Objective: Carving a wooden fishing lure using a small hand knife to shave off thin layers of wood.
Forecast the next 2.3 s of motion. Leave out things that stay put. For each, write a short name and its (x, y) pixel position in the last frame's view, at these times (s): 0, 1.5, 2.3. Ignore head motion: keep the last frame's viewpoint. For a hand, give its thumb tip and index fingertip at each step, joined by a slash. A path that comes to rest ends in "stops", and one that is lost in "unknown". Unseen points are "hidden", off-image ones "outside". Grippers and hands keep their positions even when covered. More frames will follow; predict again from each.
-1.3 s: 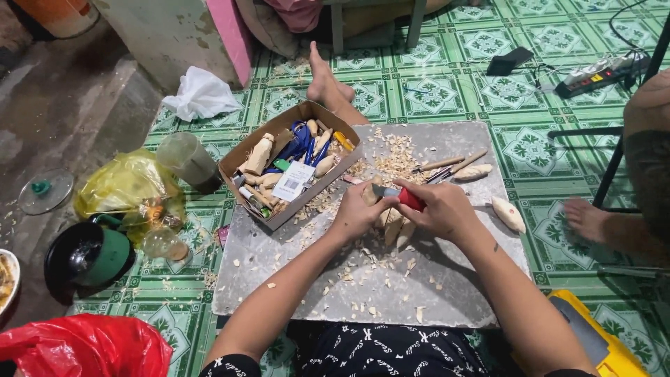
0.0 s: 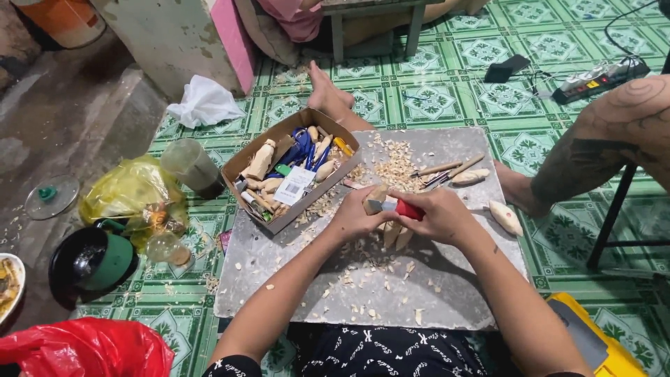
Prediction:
left hand: (399, 217)/(392, 201) (394, 200)/(369, 199) (405, 212)/(385, 207)
right hand: (395, 218)/(388, 197) (397, 207)/(391, 183) (397, 217)/(391, 194)

